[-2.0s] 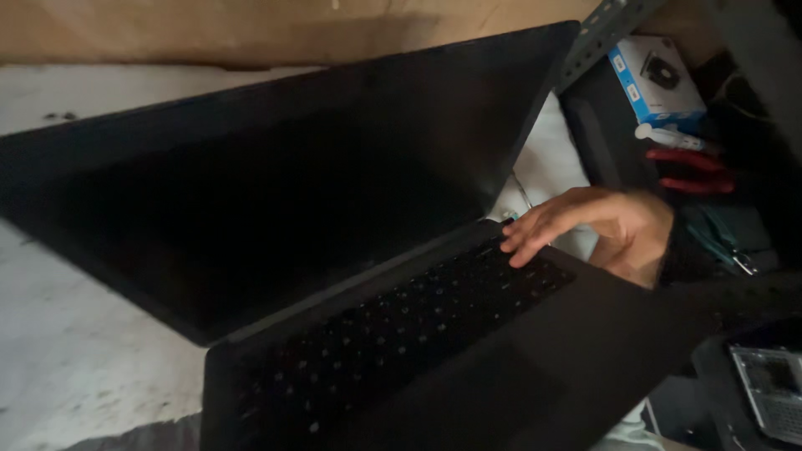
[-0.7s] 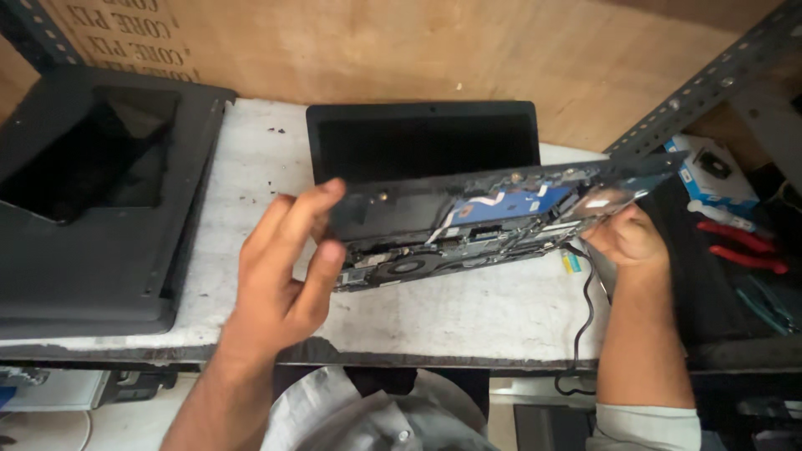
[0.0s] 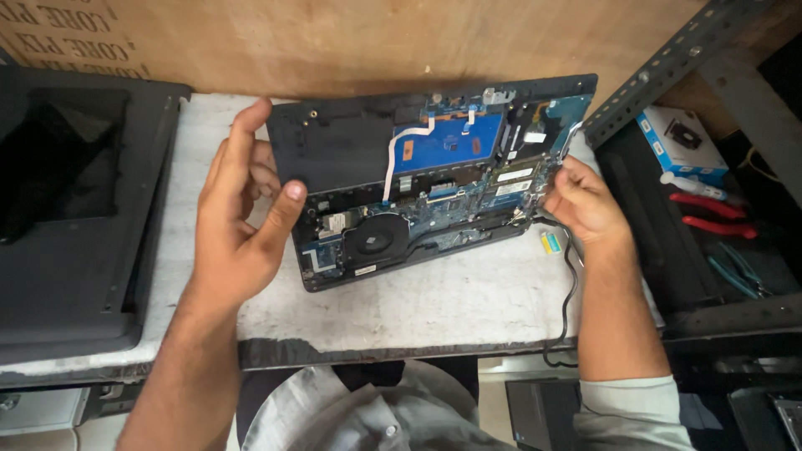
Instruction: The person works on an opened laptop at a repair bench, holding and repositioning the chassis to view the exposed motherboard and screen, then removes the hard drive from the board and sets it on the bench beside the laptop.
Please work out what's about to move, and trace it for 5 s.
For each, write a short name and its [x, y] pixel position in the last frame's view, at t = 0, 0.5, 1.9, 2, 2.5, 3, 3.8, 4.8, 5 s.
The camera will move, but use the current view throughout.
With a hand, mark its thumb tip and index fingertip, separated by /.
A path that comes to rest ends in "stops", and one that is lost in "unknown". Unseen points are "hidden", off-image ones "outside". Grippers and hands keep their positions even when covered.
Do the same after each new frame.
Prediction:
black laptop with exposed motherboard: [424, 182] [367, 202] [221, 434] outside outside outside outside outside outside
left hand: [302, 185]/[262, 109] [225, 208]/[181, 128] outside outside outside outside unknown
right hand: [560, 164]/[534, 151] [522, 164]/[496, 161] [425, 312]/[391, 297] [407, 332]/[373, 316] outside/[332, 430] outside outside outside outside

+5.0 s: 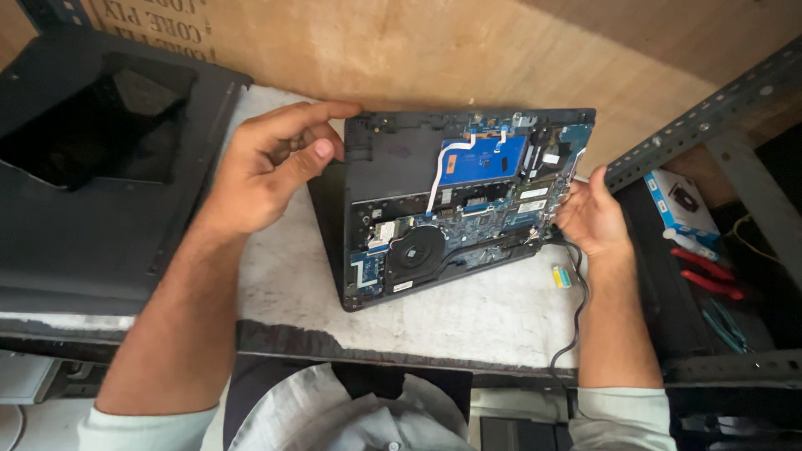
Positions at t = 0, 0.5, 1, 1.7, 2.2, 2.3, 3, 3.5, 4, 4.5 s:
black laptop with exposed motherboard: [457, 200] [458, 224] [443, 234] [428, 195] [404, 215] [397, 219] [377, 236] [357, 255] [331, 270] [369, 254]
left hand: [332, 149]/[349, 115] [322, 179]/[340, 142] [298, 198]/[317, 157] [276, 146]/[287, 108] [216, 170]/[227, 134] [209, 172]/[219, 134] [147, 191]/[158, 149] [75, 220]/[89, 175] outside/[8, 185] outside/[6, 190]
right hand: [603, 155]/[544, 175] [608, 179]/[542, 198] [601, 188]/[537, 205] [596, 168]/[527, 179] [587, 191]/[519, 194] [582, 193]/[513, 193] [570, 199]/[508, 205] [542, 213]/[504, 214] [513, 232]/[488, 226] [506, 242]/[470, 229]

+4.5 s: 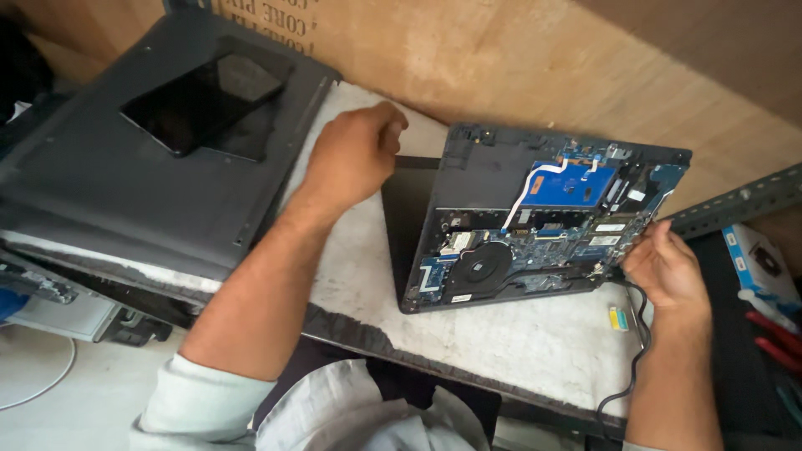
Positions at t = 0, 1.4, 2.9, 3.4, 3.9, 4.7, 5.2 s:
black laptop with exposed motherboard: [534, 219] [505, 230] [516, 207] [497, 187] [472, 179] [434, 182] [422, 202]
left hand: [392, 131]/[400, 127] [364, 148]/[367, 137] [384, 123]/[395, 94] [380, 86]/[388, 51] [353, 51]/[361, 28] [313, 49]/[324, 23] [289, 71]/[302, 39]
right hand: [665, 219]/[629, 208] [651, 223]/[615, 212] [656, 209]/[625, 186] [663, 219]/[624, 194] [637, 216]/[603, 222] [621, 248]/[564, 238] [611, 281]/[549, 272]

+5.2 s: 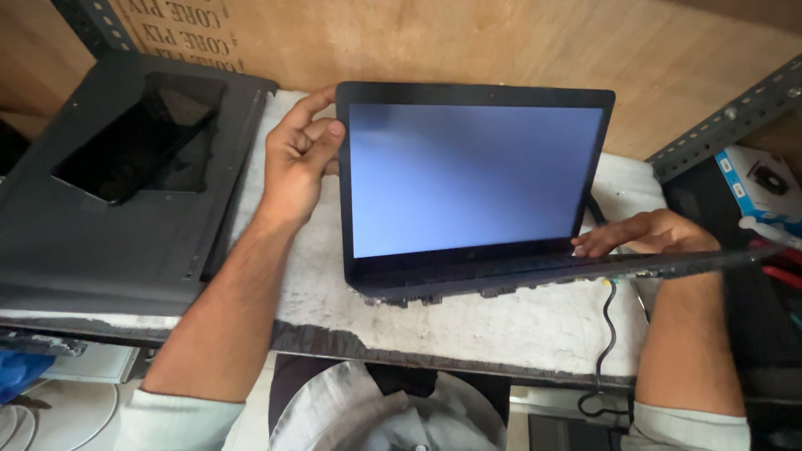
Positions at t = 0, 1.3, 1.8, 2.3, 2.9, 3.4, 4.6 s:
black laptop with exposed motherboard: [476, 213] [473, 231] [470, 231] [471, 228] [469, 225] [467, 224] [463, 231]
left hand: [338, 123]/[342, 90] [327, 136]/[333, 101] [325, 138]/[333, 104] [330, 135]/[337, 101] [328, 132]/[335, 99] unknown
right hand: [671, 253]/[605, 252] [672, 276]/[618, 260] [671, 279]/[608, 271] [669, 274]/[618, 259] [666, 269]/[615, 255] [667, 269]/[611, 256] [667, 275]/[605, 268]

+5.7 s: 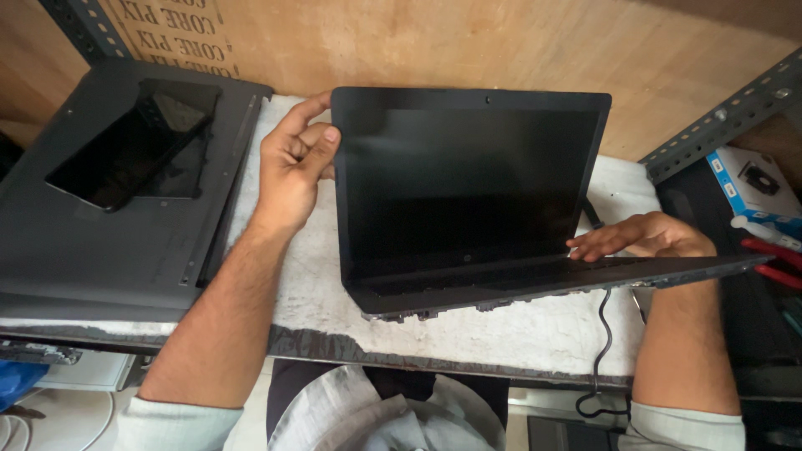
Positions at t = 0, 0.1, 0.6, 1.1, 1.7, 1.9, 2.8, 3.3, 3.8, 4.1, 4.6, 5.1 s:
black laptop with exposed motherboard: [470, 217] [469, 217] [485, 233] [482, 239] [488, 240] [491, 240] [497, 250] [504, 254] [507, 250] [505, 248] [502, 246] [507, 251]
left hand: [333, 127]/[337, 96] [334, 128]/[338, 96] [347, 144]/[350, 111] [341, 151]/[342, 117] [350, 151]/[352, 115] [351, 151]/[353, 116] [357, 162]/[360, 127] [365, 165]/[368, 130] [371, 162]/[374, 128] [369, 161]/[371, 127] [367, 162]/[369, 128] [372, 167]/[374, 134]
right hand: [664, 259]/[610, 252] [665, 260]/[611, 253] [684, 275]/[623, 269] [686, 280]/[626, 273] [689, 281]/[632, 276] [695, 283]/[634, 278] [704, 296]/[642, 286] [709, 300]/[648, 290] [711, 295]/[650, 286] [709, 289]/[646, 283] [704, 292]/[645, 287] [718, 295]/[648, 287]

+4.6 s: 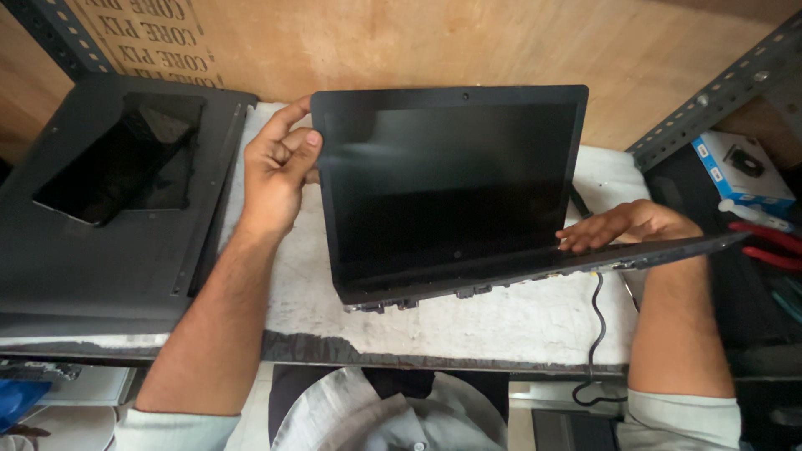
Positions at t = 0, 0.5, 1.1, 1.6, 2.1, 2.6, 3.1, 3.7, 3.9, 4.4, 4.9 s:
black laptop with exposed motherboard: [456, 210] [461, 215] [460, 232] [441, 240] [433, 247] [426, 241] [410, 242] [403, 246] [400, 252] [402, 257] [407, 273]
left hand: [316, 132]/[319, 100] [321, 136]/[324, 105] [317, 159]/[321, 125] [295, 168]/[299, 132] [281, 171]/[285, 134] [273, 162]/[278, 126] [256, 162]/[259, 126] [246, 161]/[246, 123] [241, 166]/[241, 126] [240, 172]/[241, 131] [239, 174]/[239, 136]
right hand: [655, 246]/[601, 246] [667, 248]/[604, 246] [655, 261]/[594, 262] [636, 269]/[582, 269] [631, 271]/[577, 275] [633, 265]/[571, 270] [621, 266]/[557, 264] [618, 279]/[558, 267] [619, 286]/[556, 273] [623, 284]/[558, 279] [635, 298]/[569, 296]

